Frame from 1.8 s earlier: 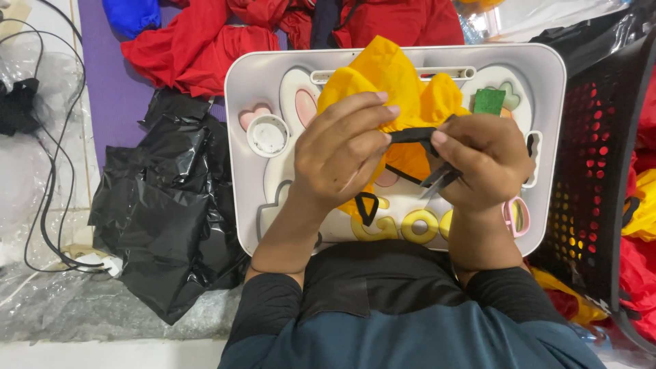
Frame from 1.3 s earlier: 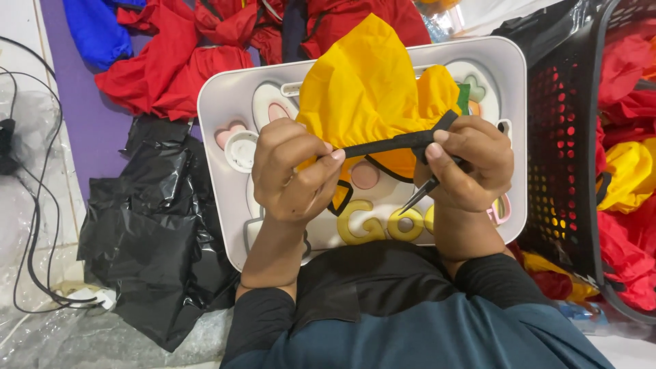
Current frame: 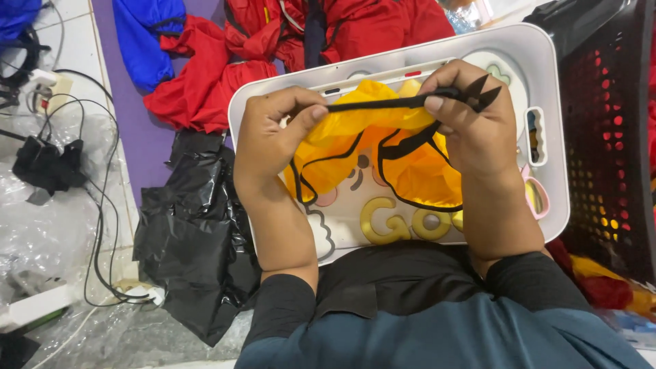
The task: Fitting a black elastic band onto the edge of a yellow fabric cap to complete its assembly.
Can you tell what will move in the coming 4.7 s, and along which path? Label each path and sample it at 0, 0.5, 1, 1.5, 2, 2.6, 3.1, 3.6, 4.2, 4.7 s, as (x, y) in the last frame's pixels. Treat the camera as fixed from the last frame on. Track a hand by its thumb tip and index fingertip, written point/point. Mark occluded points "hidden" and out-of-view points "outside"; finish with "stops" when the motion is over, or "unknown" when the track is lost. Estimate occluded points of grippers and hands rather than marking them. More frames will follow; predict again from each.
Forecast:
yellow fabric cap with black trim: (374, 133) (359, 134) (348, 132) (361, 101) (354, 98) (368, 111) (386, 80) (376, 73) (379, 96) (367, 101)
black thread snips: (473, 95) (416, 89) (401, 119) (444, 114) (462, 112) (457, 80) (357, 171) (387, 155) (446, 126) (410, 123)
left hand: (324, 109)/(327, 110) (325, 96)/(332, 92) (325, 113)/(338, 107) (300, 99)/(301, 111) (274, 94)/(274, 97) (295, 101)/(303, 96) (333, 105)/(343, 92) (339, 96)/(341, 84) (342, 103)/(347, 91) (326, 106)/(322, 97)
right hand: (431, 101)/(423, 94) (383, 78)/(375, 68) (353, 110)/(350, 84) (413, 61)/(421, 76) (421, 72)/(426, 64) (429, 49)/(424, 48) (330, 146)/(319, 122) (347, 121)/(349, 111) (413, 98)/(411, 111) (375, 93)/(379, 86)

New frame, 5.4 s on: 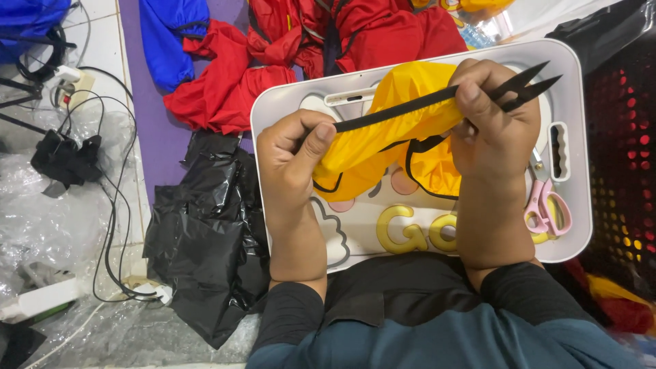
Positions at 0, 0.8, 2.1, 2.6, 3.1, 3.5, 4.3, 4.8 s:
yellow fabric cap with black trim: (395, 128) (411, 95) (410, 104) (401, 112) (392, 113) (395, 116) (369, 108) (389, 124)
black thread snips: (516, 90) (429, 146) (403, 183) (470, 144) (444, 145) (447, 161) (436, 165) (458, 136)
left hand: (331, 124)/(334, 140) (365, 118)/(374, 114) (342, 132)/(340, 141) (319, 128)/(331, 142) (323, 114)/(334, 127) (327, 116)/(339, 138) (260, 132)/(235, 138) (350, 128)/(343, 110)
right hand: (464, 85)/(454, 96) (424, 89)/(413, 98) (377, 139)/(375, 129) (459, 83)/(457, 90) (398, 126)/(425, 93) (435, 99)/(436, 107) (424, 104)/(419, 111) (421, 108)/(420, 99)

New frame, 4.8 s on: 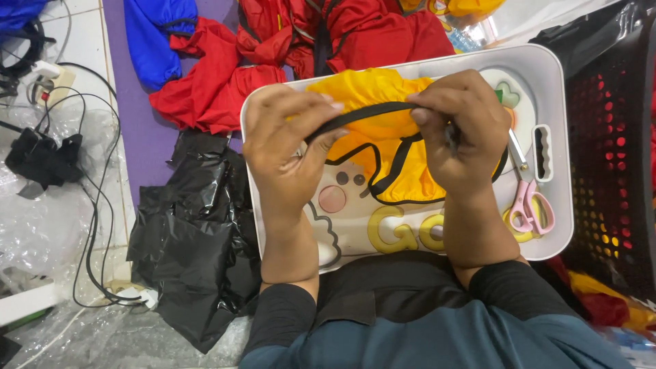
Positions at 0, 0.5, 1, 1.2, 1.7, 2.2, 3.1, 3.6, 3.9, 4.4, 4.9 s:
yellow fabric cap with black trim: (384, 123) (383, 134) (386, 134) (382, 136) (384, 124) (385, 120) (384, 121) (383, 132) (356, 138) (327, 149) (361, 140)
black thread snips: (452, 135) (462, 126) (431, 137) (417, 156) (412, 162) (407, 170) (413, 164) (421, 142) (410, 115) (414, 129) (418, 144)
left hand: (346, 126)/(339, 108) (326, 118)/(336, 135) (343, 112)/(344, 108) (342, 110)/(347, 108) (354, 120)/(360, 125) (362, 120)/(369, 125) (356, 121)/(363, 126) (330, 109)/(336, 100) (235, 143)/(233, 127) (230, 157)/(225, 144) (355, 123)/(353, 129)
right hand: (416, 108)/(415, 99) (423, 96)/(416, 103) (392, 107)/(391, 105) (390, 115)/(394, 103) (389, 115)/(390, 118) (391, 118)/(386, 120) (392, 114)/(394, 116) (393, 117)/(402, 95) (400, 106)/(393, 85) (366, 152)/(345, 127) (387, 113)/(392, 113)

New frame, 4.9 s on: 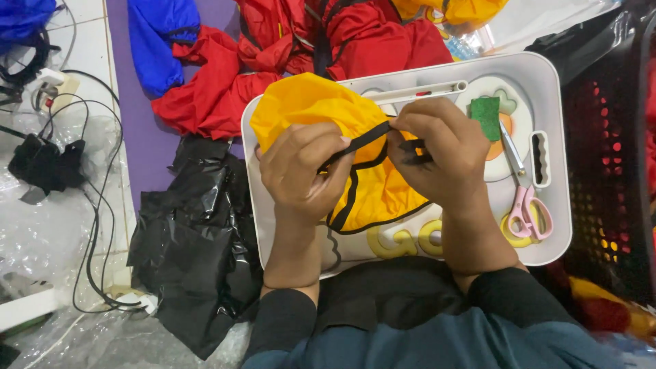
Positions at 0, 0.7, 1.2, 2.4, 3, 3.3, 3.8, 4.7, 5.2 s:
yellow fabric cap with black trim: (359, 149) (377, 146) (386, 141) (385, 140) (390, 145) (387, 145) (386, 150) (383, 137) (397, 143)
black thread snips: (415, 153) (470, 135) (513, 132) (475, 146) (514, 107) (486, 121) (433, 153) (495, 135) (538, 97)
left hand: (353, 132)/(351, 138) (355, 127)/(358, 122) (343, 134)/(347, 143) (332, 126)/(333, 141) (348, 132)/(354, 145) (361, 137)/(361, 133) (377, 127)/(378, 128) (327, 117)/(332, 113) (325, 129)/(334, 138)
right hand: (384, 122)/(389, 122) (453, 111)/(447, 98) (490, 101)/(481, 95) (449, 93)/(459, 106) (473, 92)/(474, 100) (443, 102)/(450, 103) (421, 110)/(415, 114) (467, 90)/(466, 87) (507, 70)/(504, 81)

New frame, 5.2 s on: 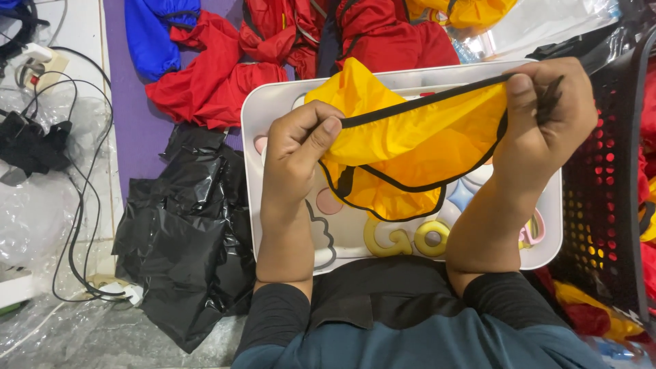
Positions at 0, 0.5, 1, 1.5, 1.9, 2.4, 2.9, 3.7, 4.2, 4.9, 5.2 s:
yellow fabric cap with black trim: (405, 138) (390, 138) (393, 128) (395, 114) (395, 114) (407, 115) (415, 114) (401, 129) (389, 131) (382, 128) (378, 132)
black thread snips: (548, 100) (461, 136) (464, 140) (508, 140) (508, 144) (513, 119) (525, 117) (503, 104) (433, 146) (428, 129) (418, 118)
left hand: (334, 120)/(342, 130) (355, 107)/(361, 101) (353, 115)/(361, 121) (329, 125)/(340, 142) (324, 127)/(339, 142) (363, 117)/(365, 116) (365, 112)/(359, 112) (360, 118)/(359, 110) (369, 129)/(378, 106) (385, 132)/(371, 125) (380, 128)/(360, 120)
right hand: (520, 71)/(515, 82) (439, 101)/(460, 81) (453, 97)/(463, 105) (504, 98)/(508, 102) (501, 102)/(509, 106) (507, 75)/(513, 85) (520, 72)/(513, 71) (488, 70)/(492, 69) (412, 115)/(415, 111) (399, 122)/(405, 100) (410, 132)/(421, 101)

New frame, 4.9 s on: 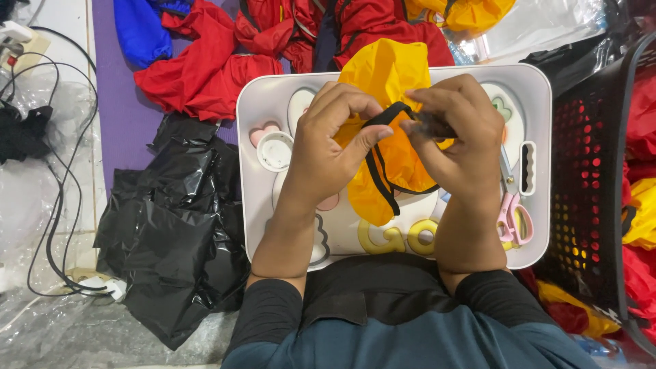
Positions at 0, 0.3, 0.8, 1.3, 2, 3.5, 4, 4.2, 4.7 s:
yellow fabric cap with black trim: (387, 123) (384, 126) (383, 129) (386, 127) (395, 129) (391, 165) (392, 161) (390, 160) (384, 159)
black thread snips: (433, 126) (424, 114) (408, 112) (454, 115) (447, 127) (444, 124) (451, 118) (425, 126) (403, 129)
left hand: (392, 126)/(377, 119) (386, 123)/(367, 114) (386, 123)/(368, 117) (390, 125)/(379, 109) (376, 119)/(392, 110) (398, 153)/(390, 148) (379, 132)/(380, 129) (378, 133)/(385, 126) (379, 132)/(384, 124)
right hand: (404, 118)/(411, 96) (416, 128)/(427, 97) (411, 118)/(417, 105) (442, 125)/(465, 106) (416, 117)/(416, 111) (408, 116)/(416, 132) (443, 131)/(452, 95) (421, 142)/(428, 110) (408, 146)/(413, 118)

